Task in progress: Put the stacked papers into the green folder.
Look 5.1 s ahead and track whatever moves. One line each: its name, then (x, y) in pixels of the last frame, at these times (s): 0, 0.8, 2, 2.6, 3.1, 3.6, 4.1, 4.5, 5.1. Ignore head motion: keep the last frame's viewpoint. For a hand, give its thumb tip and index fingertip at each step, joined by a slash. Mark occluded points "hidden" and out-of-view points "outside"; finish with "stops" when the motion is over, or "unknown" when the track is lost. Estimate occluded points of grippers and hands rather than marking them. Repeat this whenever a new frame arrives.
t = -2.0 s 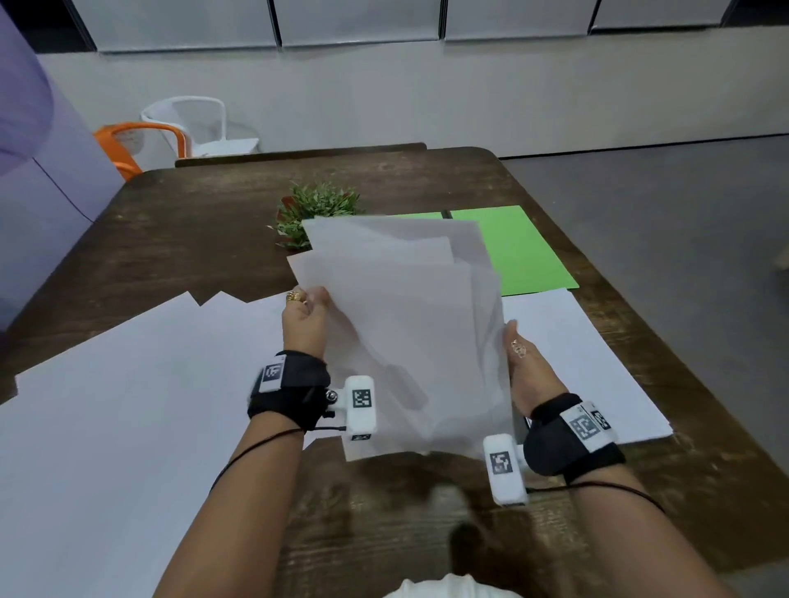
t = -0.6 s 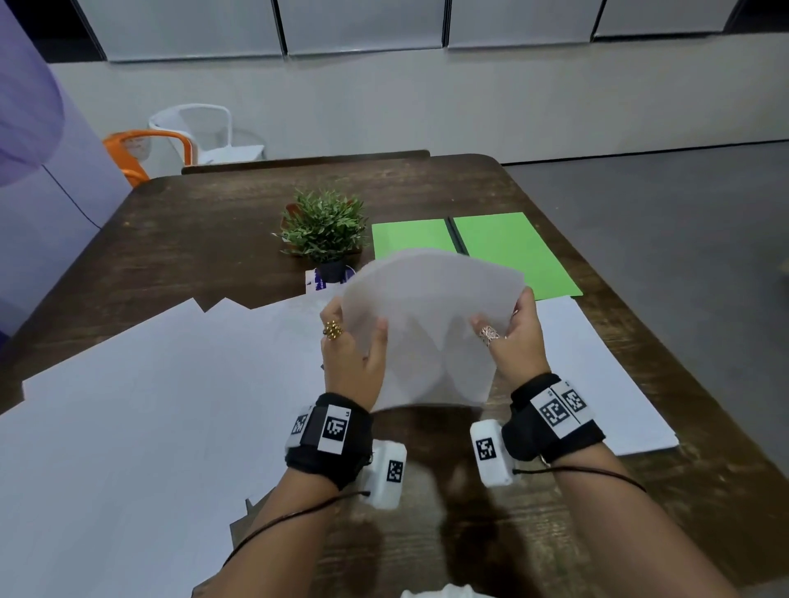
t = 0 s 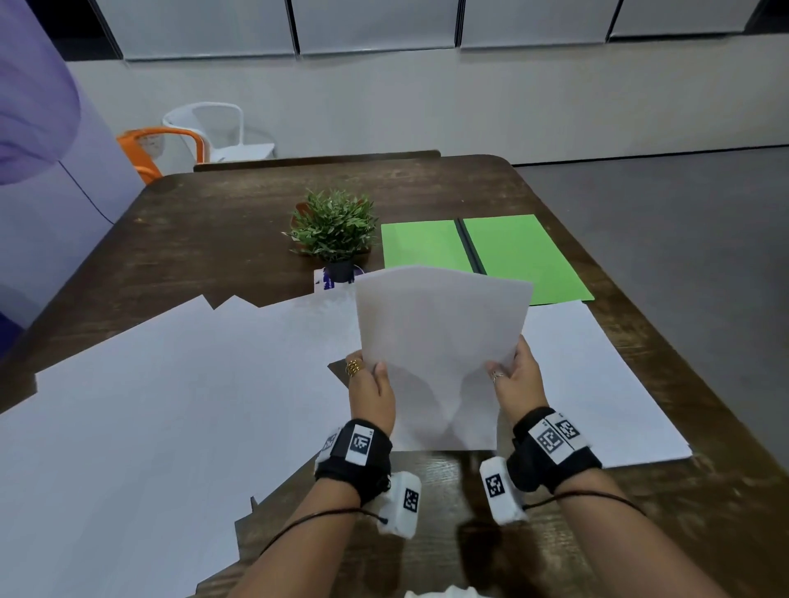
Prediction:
bunch of white paper sheets: (440, 355) (507, 316) (579, 379) stops
bunch of white paper sheets: hidden hidden hidden hidden (188, 457) (175, 460) (185, 451) (181, 447) (210, 392)
left hand: (378, 360)/(374, 351) (461, 352)/(446, 331) (336, 462)/(307, 423) (188, 584)/(149, 508) (181, 580)/(153, 501) (134, 589)/(154, 513) (122, 526)/(88, 471) (180, 528)/(149, 481) (130, 416)/(102, 405)
right hand: (491, 366)/(493, 333) (581, 366)/(581, 335) (433, 434)/(423, 416) (245, 508)/(272, 447) (224, 475)/(251, 432) (206, 465)/(242, 442) (222, 470)/(243, 460) (211, 481)/(236, 463) (273, 446)/(291, 424)

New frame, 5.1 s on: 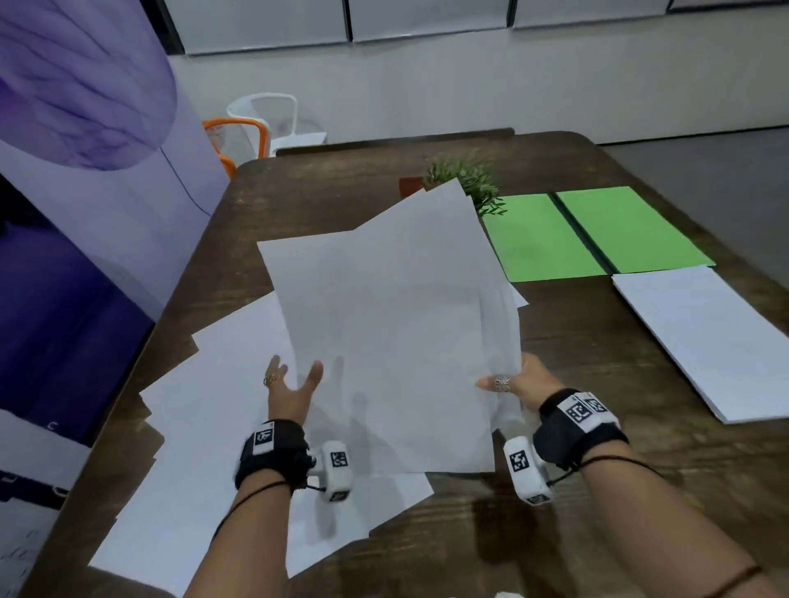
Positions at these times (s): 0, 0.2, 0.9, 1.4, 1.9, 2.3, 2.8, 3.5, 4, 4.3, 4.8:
bunch of white paper sheets: (397, 339) (438, 329) (584, 227) (623, 253) (622, 281) (586, 285) (779, 267) outside (645, 316) stops
left hand: (325, 361)/(287, 353) (365, 353)/(358, 349) (473, 294)/(455, 279) (511, 273)/(481, 256) (503, 285)/(480, 271) (496, 357)/(485, 348) (636, 332)/(621, 308) (688, 349)/(644, 305) (429, 416)/(400, 394) (414, 459)/(366, 421) (414, 524)/(368, 422)
right hand: (475, 385)/(478, 368) (493, 379)/(495, 361) (550, 320)/(562, 307) (583, 292)/(598, 270) (592, 298)/(626, 263) (588, 369)/(588, 354) (788, 357)/(778, 323) (749, 346)/(753, 320) (528, 404)/(521, 370) (467, 398)/(483, 368) (422, 398)/(456, 358)

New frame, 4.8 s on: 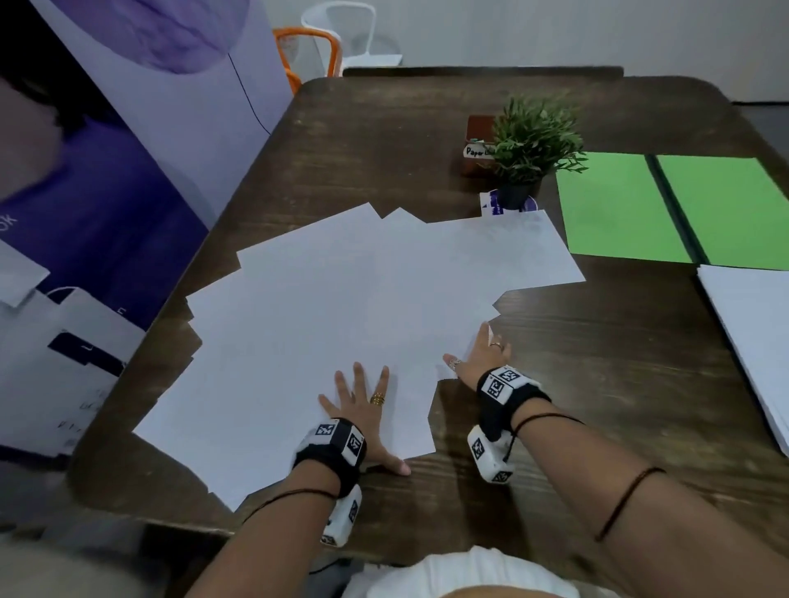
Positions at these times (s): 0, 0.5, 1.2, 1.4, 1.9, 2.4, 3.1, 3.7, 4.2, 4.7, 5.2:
bunch of white paper sheets: hidden hidden (419, 313) (412, 314) (410, 311) (418, 328) (449, 333) (428, 330) (427, 335) (428, 345) (430, 346)
left hand: (411, 472)/(385, 369) (403, 459)/(403, 394) (403, 433)/(399, 384) (396, 431)/(398, 379) (359, 453)/(368, 436) (397, 416)/(421, 372) (353, 375)/(333, 347) (362, 382)/(306, 356) (361, 355)/(298, 331) (357, 351)/(304, 314) (357, 333)/(335, 294)
right hand: (444, 356)/(489, 324) (441, 370)/(475, 328) (439, 349)/(488, 333) (444, 354)/(489, 335) (445, 360)/(446, 342) (470, 333)/(458, 359) (499, 350)/(511, 351) (485, 347)/(486, 332) (497, 359)/(497, 342) (488, 366)/(496, 353) (499, 357)/(498, 356)

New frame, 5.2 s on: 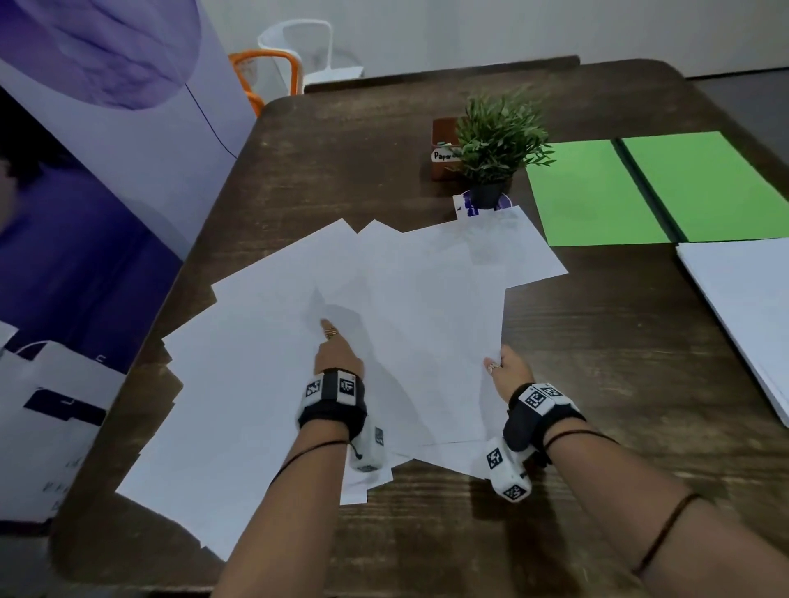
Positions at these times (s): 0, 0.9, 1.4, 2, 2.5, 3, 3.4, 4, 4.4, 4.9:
bunch of white paper sheets: (419, 360) (477, 345) (518, 292) (561, 204) (564, 262) (554, 265) (645, 259) (721, 344) (751, 322) (751, 322)
left hand: (342, 357)/(315, 318) (449, 320)/(420, 314) (530, 261)/(496, 244) (574, 224)/(544, 208) (571, 239)/(544, 217) (556, 296)/(543, 297) (671, 278)/(638, 261) (768, 325)/(699, 292) (532, 374)/(489, 325) (442, 412)/(377, 365)
right hand: (491, 362)/(490, 361) (571, 309)/(582, 273) (633, 271)/(651, 240) (679, 245)/(744, 207) (681, 253)/(714, 220) (656, 319)/(664, 288) outside outside (649, 353)/(635, 331) (490, 378)/(527, 342)

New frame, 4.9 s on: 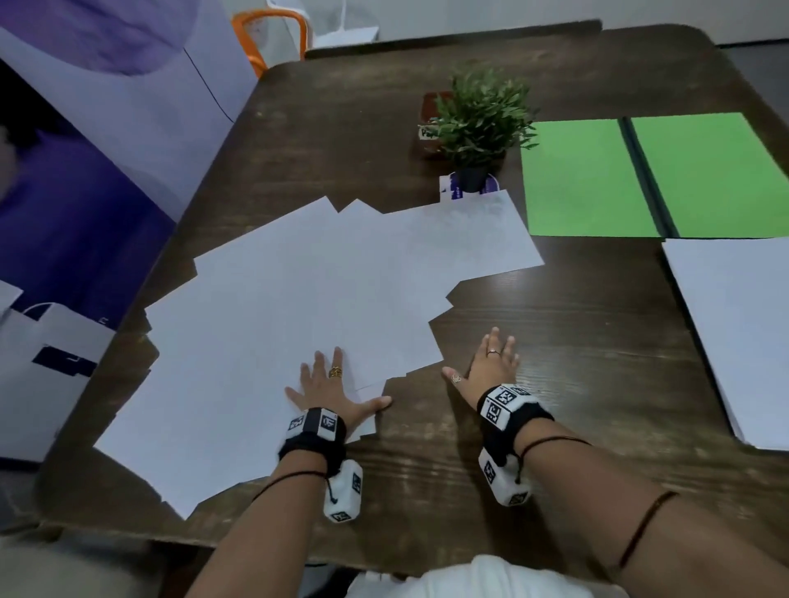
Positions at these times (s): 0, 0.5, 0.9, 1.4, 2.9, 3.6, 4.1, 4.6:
bunch of white paper sheets: hidden (376, 320) (370, 309) (385, 325) (416, 335) (403, 294) (394, 291) (406, 270)
left hand: (392, 398)/(337, 348) (388, 394)/(351, 348) (346, 378)/(355, 346) (399, 387)/(394, 353) (364, 337)/(356, 321) (347, 273)/(317, 243) (322, 257)/(324, 222) (445, 249)/(441, 254)
right hand: (445, 368)/(488, 334) (420, 358)/(432, 340) (394, 329)/(406, 341) (441, 354)/(433, 347) (448, 346)/(452, 339) (446, 311)/(461, 307) (447, 310)/(458, 310) (466, 280)/(450, 278)

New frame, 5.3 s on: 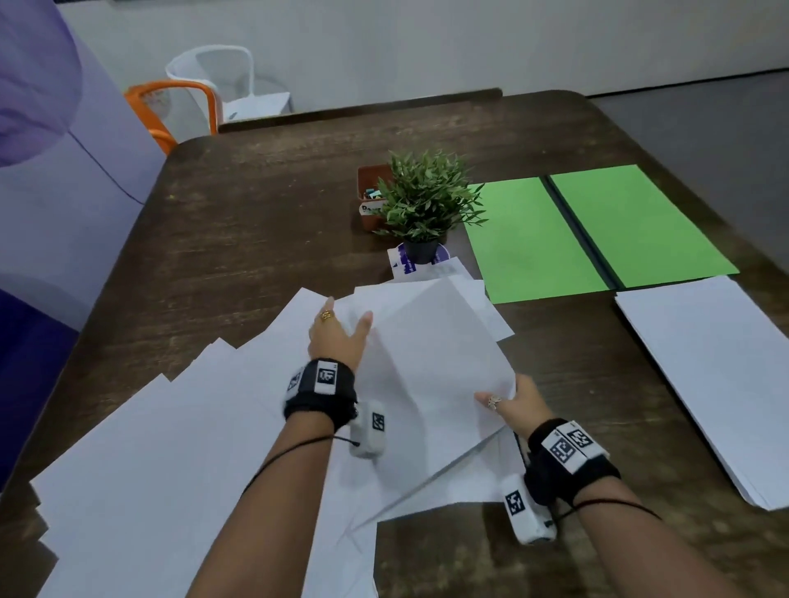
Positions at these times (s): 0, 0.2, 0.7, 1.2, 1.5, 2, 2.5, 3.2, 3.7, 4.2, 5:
bunch of white paper sheets: (425, 388) (435, 399) (444, 414) (434, 354) (458, 290) (485, 337) (494, 314) (664, 376) (688, 367) stops
left hand: (370, 312)/(335, 300) (377, 332)/(359, 334) (381, 331)/(374, 348) (390, 325)/(373, 296) (394, 294)/(385, 306) (447, 390)/(431, 363) (484, 398)/(466, 388) (708, 410)/(656, 378) (470, 451)/(433, 414) outside/(281, 545) outside/(255, 548)
right hand: (479, 394)/(479, 375) (495, 393)/(494, 376) (506, 350)/(489, 345) (486, 319)/(495, 312) (525, 305)/(530, 287) (589, 402)/(591, 372) (629, 401)/(623, 375) outside (606, 426)/(585, 393) (460, 484)/(473, 426) (351, 575)/(349, 529)

